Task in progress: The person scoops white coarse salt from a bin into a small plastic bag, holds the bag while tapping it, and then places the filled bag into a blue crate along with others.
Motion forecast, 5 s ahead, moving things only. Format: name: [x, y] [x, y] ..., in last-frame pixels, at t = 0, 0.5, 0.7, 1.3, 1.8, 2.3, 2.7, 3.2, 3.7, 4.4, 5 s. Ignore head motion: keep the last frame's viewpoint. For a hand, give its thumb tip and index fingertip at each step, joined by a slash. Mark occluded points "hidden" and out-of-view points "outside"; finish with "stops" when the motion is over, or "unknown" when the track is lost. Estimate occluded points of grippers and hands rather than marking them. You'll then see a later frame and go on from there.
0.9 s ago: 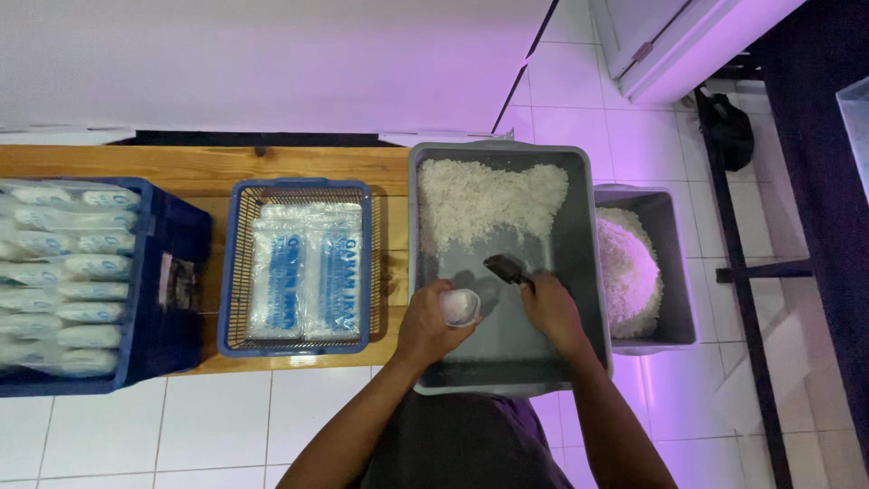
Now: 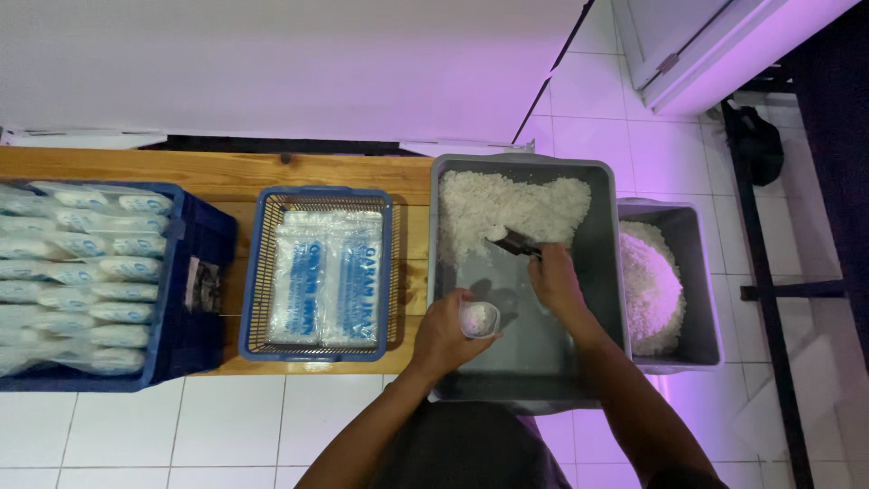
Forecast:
small black scoop: [512, 242] [517, 296] [500, 308] [527, 265] [471, 242] [513, 257] [518, 308] [503, 315] [529, 262] [514, 235] [533, 289]
right hand: [533, 263]/[537, 247] [554, 307]/[550, 294] [527, 320]/[530, 316] [555, 297]/[560, 285] [480, 260]/[487, 260] [541, 280]/[539, 269] [547, 321]/[555, 313] [531, 332]/[552, 335] [546, 283]/[553, 280] [529, 252]/[532, 246] [565, 308]/[564, 296]

